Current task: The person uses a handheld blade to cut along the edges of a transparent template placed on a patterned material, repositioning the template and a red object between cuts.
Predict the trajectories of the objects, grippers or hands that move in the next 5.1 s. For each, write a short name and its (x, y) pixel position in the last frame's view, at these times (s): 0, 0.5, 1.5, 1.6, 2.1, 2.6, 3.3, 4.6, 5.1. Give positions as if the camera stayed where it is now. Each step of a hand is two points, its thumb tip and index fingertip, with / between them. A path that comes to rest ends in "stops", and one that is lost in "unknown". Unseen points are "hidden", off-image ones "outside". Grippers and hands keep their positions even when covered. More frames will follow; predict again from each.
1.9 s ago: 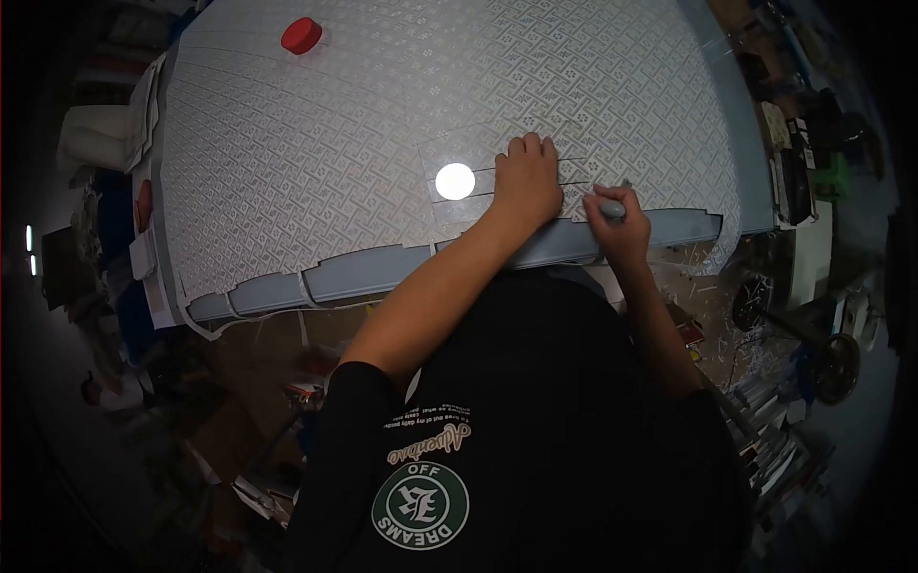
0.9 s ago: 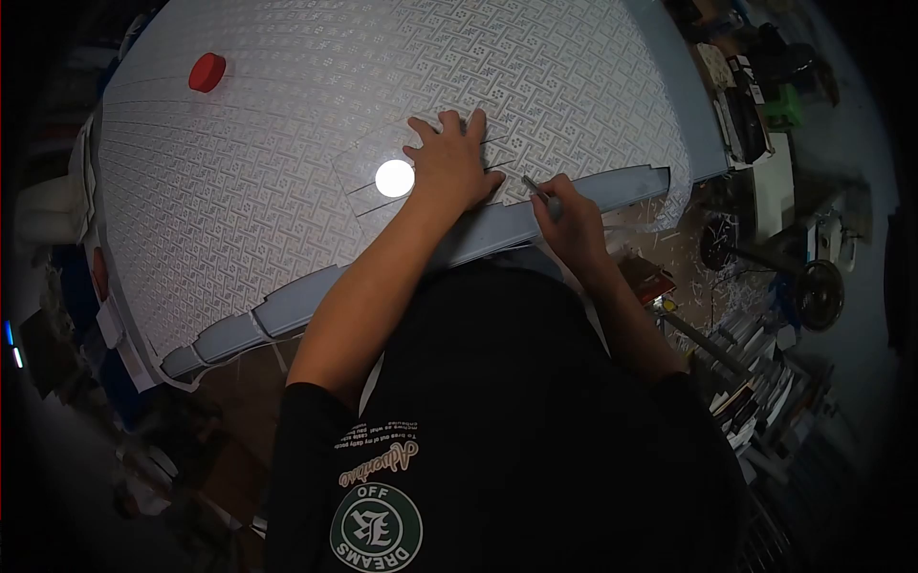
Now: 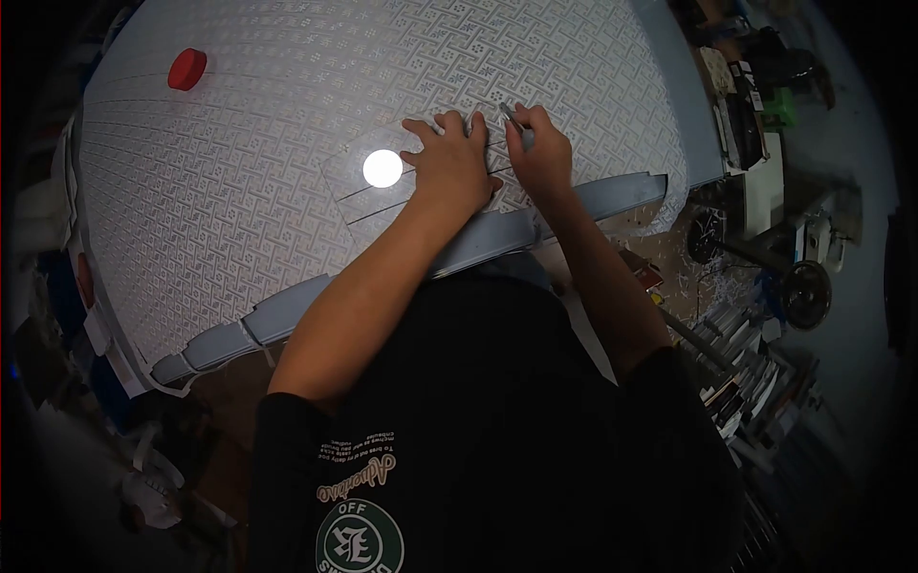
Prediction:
grey utility knife: (516, 123) (520, 113) (495, 100) (494, 108) (481, 115) (491, 96) (359, 127) (332, 147) (384, 89)
left hand: (494, 184)/(474, 117) (492, 185)/(475, 117) (488, 185)/(477, 115) (492, 184)/(475, 115) (494, 185)/(461, 119) (487, 187)/(442, 124) (491, 188)/(447, 124) (493, 185)/(447, 127) (497, 188)/(425, 129)
right hand: (508, 126)/(517, 120) (513, 116)/(522, 110) (488, 104)/(491, 95) (485, 113)/(491, 101) (472, 115)/(482, 106) (489, 101)/(487, 90) (363, 136)/(356, 126) (331, 155)/(324, 145) (380, 98)/(380, 90)

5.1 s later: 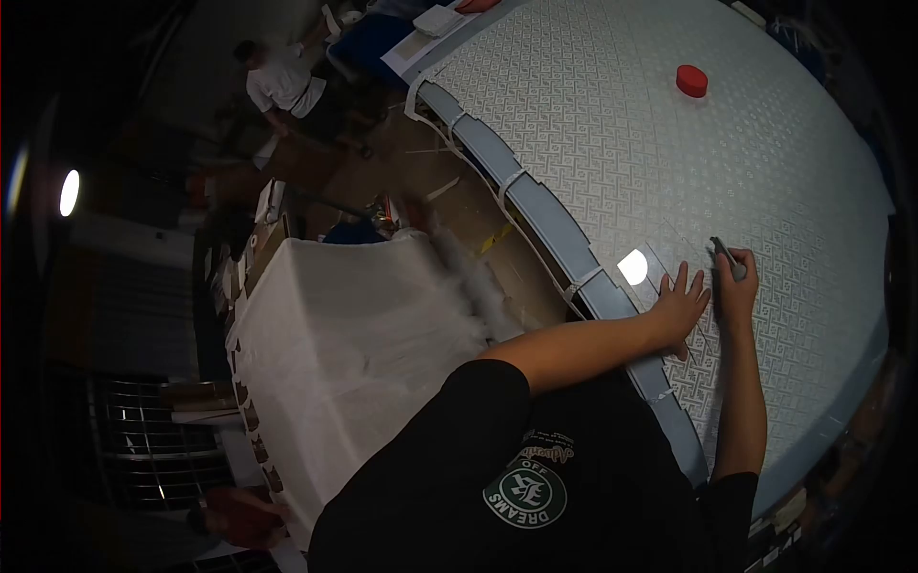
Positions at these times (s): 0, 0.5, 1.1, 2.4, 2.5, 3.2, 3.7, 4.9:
grey utility knife: (727, 256) (743, 353) (697, 394) (675, 366) (674, 365) (650, 317) (630, 284) (606, 277)
left hand: (678, 361)/(706, 295) (679, 358)/(706, 287) (680, 353)/(707, 292) (676, 337)/(699, 274) (670, 330)/(695, 276) (639, 265)/(685, 255) (649, 260)/(684, 255) (634, 278)/(681, 268)
right hand: (721, 256)/(725, 254) (738, 350)/(742, 349) (688, 397)/(695, 387) (670, 368)/(675, 362) (671, 366)/(675, 361) (644, 319)/(651, 313) (622, 288)/(630, 280) (603, 274)/(612, 276)

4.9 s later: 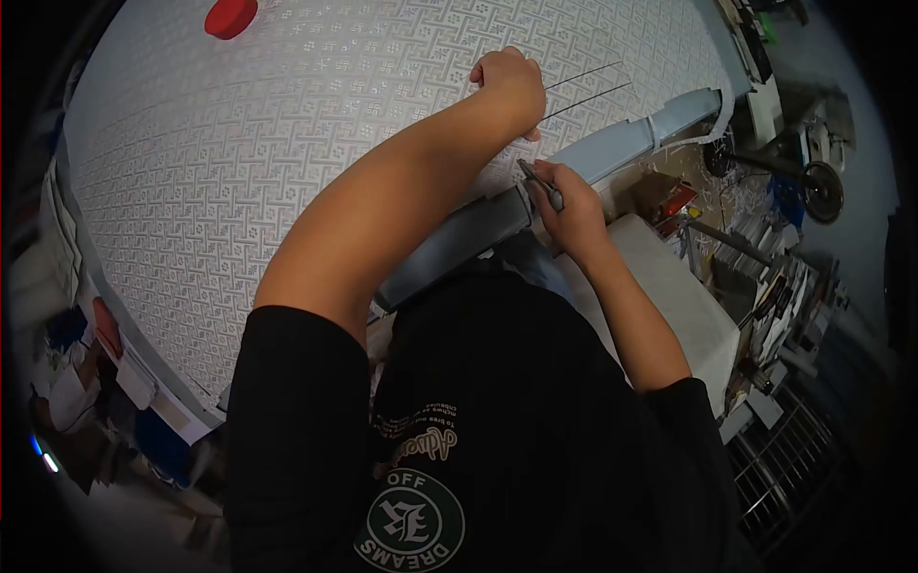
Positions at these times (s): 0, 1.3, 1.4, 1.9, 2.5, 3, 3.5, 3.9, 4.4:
clear plastic template with two black lines: (559, 100) (559, 100) (559, 100) (559, 100) (559, 100) (559, 97) (521, 26) (509, 7) (494, 3)
grey utility knife: (541, 183) (496, 101) (509, 96) (513, 69) (510, 75) (577, 89) (543, 3) outside outside
left hand: (531, 143)/(516, 75) (488, 70)/(503, 67) (490, 70)/(503, 66) (498, 63)/(508, 57) (498, 60)/(507, 50) (500, 32)/(490, 28) (459, 56)/(429, 28) (479, 58)/(448, 23) (473, 55)/(437, 29)
right hand: (534, 187)/(541, 175) (481, 100)/(494, 89) (496, 100)/(507, 87) (502, 72)/(515, 63) (497, 76)/(508, 68) (563, 93)/(564, 75) (541, 20)/outside (575, 11)/outside (569, 23)/outside

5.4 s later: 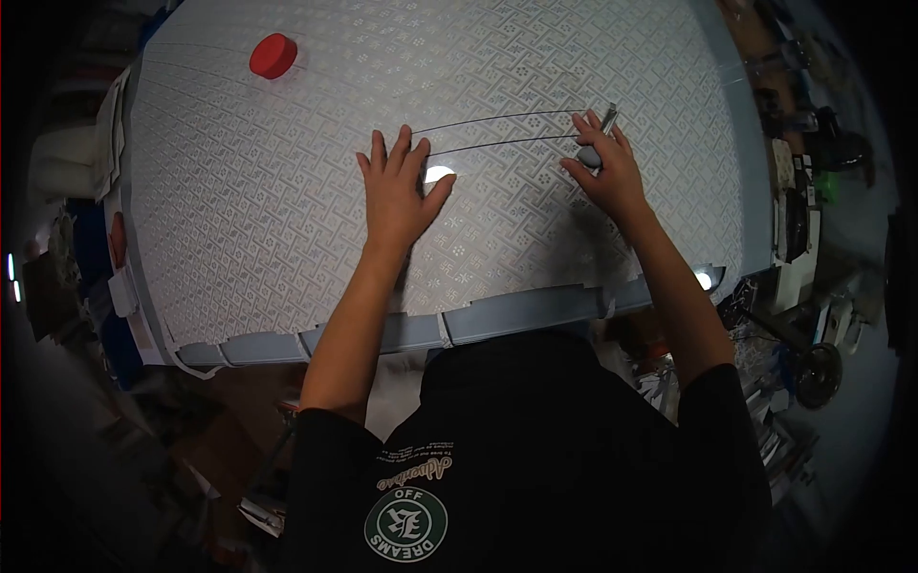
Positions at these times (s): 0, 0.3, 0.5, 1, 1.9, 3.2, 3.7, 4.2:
grey utility knife: (598, 138) (600, 138) (601, 139) (601, 140) (600, 140) (616, 174) (613, 174) (597, 99)
left hand: (449, 179)/(425, 142) (448, 179)/(425, 141) (447, 180)/(426, 141) (449, 179)/(426, 142) (447, 179)/(425, 141) (572, 148)/(549, 86) stops
right hand: (566, 164)/(582, 145) (566, 165)/(582, 145) (565, 165)/(583, 149) (565, 166)/(584, 150) (565, 165)/(575, 125) (608, 176)/(618, 172) (604, 177)/(617, 175) (589, 99)/(600, 95)

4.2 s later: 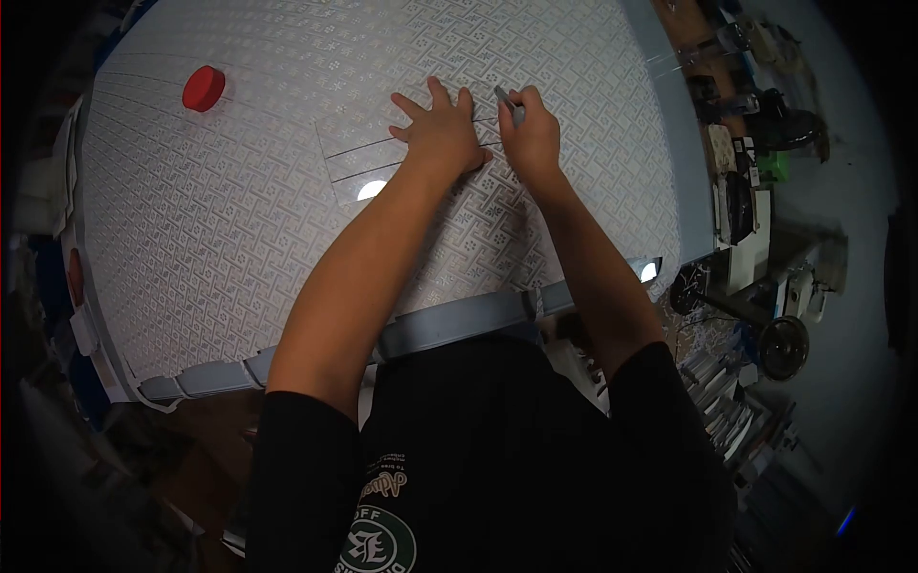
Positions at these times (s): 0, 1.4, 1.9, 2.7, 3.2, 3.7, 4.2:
grey utility knife: (509, 105) (490, 72) (482, 83) (487, 70) (401, 73) (363, 87) (345, 93)
left hand: (487, 157)/(462, 89) (481, 161)/(464, 94) (484, 159)/(462, 88) (485, 158)/(429, 95) stops
right hand: (501, 105)/(511, 100) (487, 85)/(484, 77) (471, 86)/(485, 77) (484, 79)/(485, 71) (401, 83)/(399, 71) (361, 97)/(359, 87) (345, 103)/(342, 90)

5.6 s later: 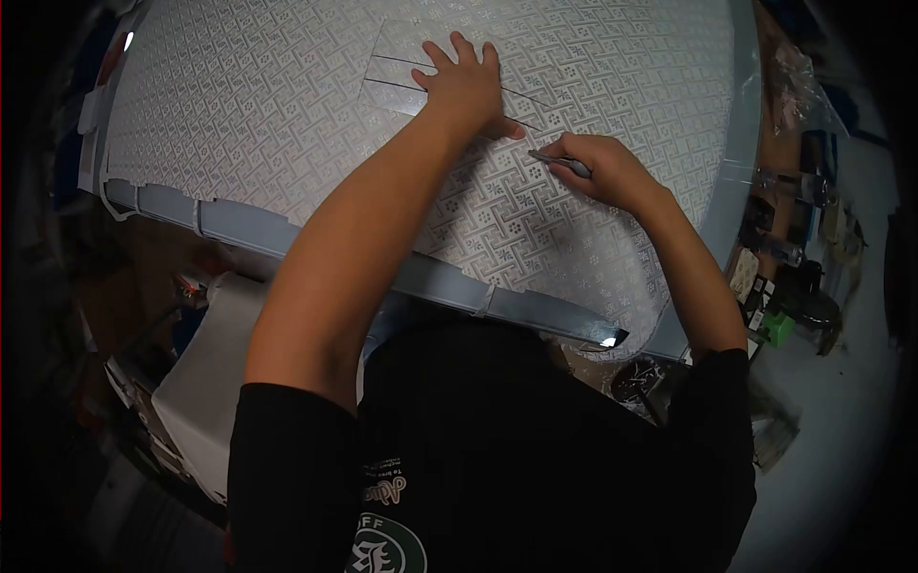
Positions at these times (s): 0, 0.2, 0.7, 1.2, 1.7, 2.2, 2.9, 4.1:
grey utility knife: (561, 162) (562, 162) (544, 158) (489, 139) (451, 126) (383, 108) (358, 125) (380, 37)
right hand: (553, 170)/(555, 159) (554, 169)/(558, 158) (536, 164)/(538, 154) (485, 146)/(482, 133) (447, 133)/(450, 122) (379, 117)/(382, 103) (349, 127)/(359, 116) (374, 36)/(383, 35)

